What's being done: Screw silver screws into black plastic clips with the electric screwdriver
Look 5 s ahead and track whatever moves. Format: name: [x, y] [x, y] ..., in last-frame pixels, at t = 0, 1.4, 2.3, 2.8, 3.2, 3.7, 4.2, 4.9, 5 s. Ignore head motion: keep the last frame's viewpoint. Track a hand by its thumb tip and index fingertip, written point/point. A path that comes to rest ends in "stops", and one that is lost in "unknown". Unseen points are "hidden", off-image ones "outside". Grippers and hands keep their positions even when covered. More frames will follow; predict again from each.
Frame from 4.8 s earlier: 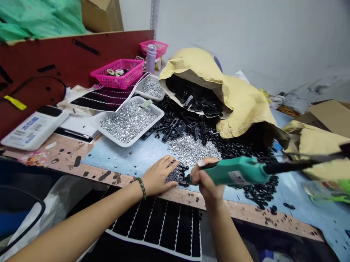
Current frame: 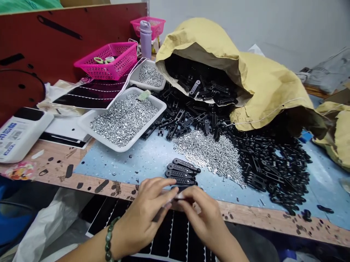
strip of black adhesive pads: [166, 207] [165, 208] [160, 182] [161, 198] [162, 198] [160, 186] [164, 187] [169, 187] [169, 183]
left hand: [165, 201]/[181, 189] [160, 192]/[173, 194] [154, 182]/[169, 168] [150, 190]/[172, 177] [148, 194]/[173, 176] [158, 186]/[176, 175] [159, 177]/[172, 162] [165, 183]/[179, 168] [165, 181]/[179, 166]
right hand: [185, 200]/[182, 199] [185, 174]/[188, 173] [184, 172]/[185, 174] [180, 171]/[181, 174] [180, 170]/[182, 174] [186, 171]/[189, 163] [190, 166]/[188, 166] [183, 165]/[184, 166] [185, 165]/[189, 162]

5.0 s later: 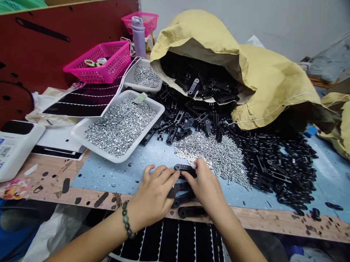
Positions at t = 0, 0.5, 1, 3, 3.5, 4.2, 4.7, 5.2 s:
bunch of black plastic clips: [185, 188] [188, 190] [189, 189] [195, 184] [195, 184] [195, 184] [196, 194] [188, 189]
strip of black adhesive pads: [172, 194] [172, 192] [173, 191] hidden [174, 205] [168, 210] hidden hidden
left hand: [168, 191]/[181, 174] [168, 180]/[178, 161] [171, 186]/[184, 171] unknown
right hand: [188, 171]/[192, 168] [195, 168]/[195, 165] [188, 163]/[189, 165] [204, 237]/[212, 242] [215, 225]/[206, 217] [214, 215]/[214, 192] [211, 186]/[208, 182] [196, 186]/[196, 170]

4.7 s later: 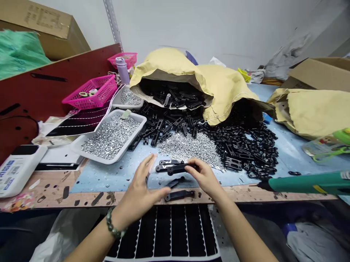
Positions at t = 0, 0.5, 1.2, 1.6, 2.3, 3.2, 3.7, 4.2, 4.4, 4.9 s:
bunch of black plastic clips: [174, 178] [171, 178] [172, 178] [171, 176] [172, 177] [166, 184] [168, 176] [164, 174] [163, 176] [154, 181]
left hand: [171, 189]/[160, 158] [172, 189]/[172, 159] [171, 192]/[171, 159] [171, 193]/[168, 159] [169, 185]/[170, 163] [170, 173]/[173, 180] [156, 168]/[153, 151] [149, 167]/[158, 155] [148, 164]/[158, 155] [143, 177]/[160, 166]
right hand: [183, 168]/[183, 166] [176, 174]/[174, 161] [184, 188]/[178, 182] [182, 188]/[175, 183] [176, 189]/[168, 176] [181, 166]/[173, 164] [173, 158]/[172, 166] [171, 156]/[168, 157] [163, 162]/[159, 162] [147, 165]/[142, 153]

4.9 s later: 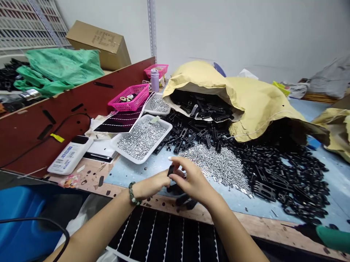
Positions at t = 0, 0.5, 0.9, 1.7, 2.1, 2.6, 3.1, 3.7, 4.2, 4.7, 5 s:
bunch of black plastic clips: [180, 191] [193, 188] [185, 182] [186, 183] [183, 182] [182, 181] [185, 180] [191, 184] stops
strip of black adhesive pads: hidden hidden hidden hidden hidden hidden hidden [227, 258] [227, 258] [224, 256] outside
left hand: [170, 184]/[186, 176] [193, 203]/[187, 170] [185, 213]/[192, 198] [182, 218]/[192, 199] [174, 210]/[176, 185] [174, 205]/[180, 192] [176, 203]/[182, 189] outside/[230, 261] outside outside outside
right hand: [175, 172]/[172, 160] [212, 186]/[210, 187] [198, 190]/[197, 193] [199, 194]/[200, 185] [189, 195]/[188, 194] [186, 186]/[184, 188] [191, 194]/[185, 186] outside/[242, 254] outside outside outside

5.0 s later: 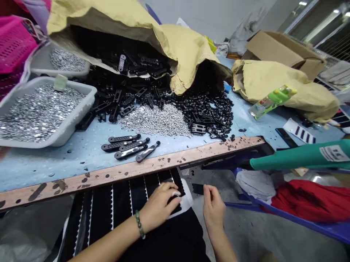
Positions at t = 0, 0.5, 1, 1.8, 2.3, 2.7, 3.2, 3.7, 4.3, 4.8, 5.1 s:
bunch of black plastic clips: [130, 147] [130, 147] [128, 147] [127, 148] [111, 146] [112, 146] [116, 149] [106, 148] [120, 148] [121, 148] [123, 148]
strip of black adhesive pads: [199, 189] [151, 172] [114, 158] [113, 159] [113, 160] hidden hidden hidden hidden hidden hidden
left hand: [179, 194]/[185, 194] [152, 170]/[161, 174] [110, 164]/[121, 153] [121, 156]/[128, 148] [100, 155]/[115, 143] [86, 154]/[99, 140] [98, 163]/[108, 147] [98, 164]/[109, 147] [106, 154]/[111, 140] [107, 151]/[114, 138] [105, 151]/[115, 139]
right hand: [201, 187]/[199, 189] [163, 180]/[165, 159] [141, 140]/[145, 146] [134, 141]/[140, 147] [115, 149]/[110, 141] [117, 139]/[121, 144] [118, 142]/[123, 147] [105, 147]/[103, 140] [122, 133]/[128, 139] [122, 133]/[128, 139] [127, 134]/[130, 139]

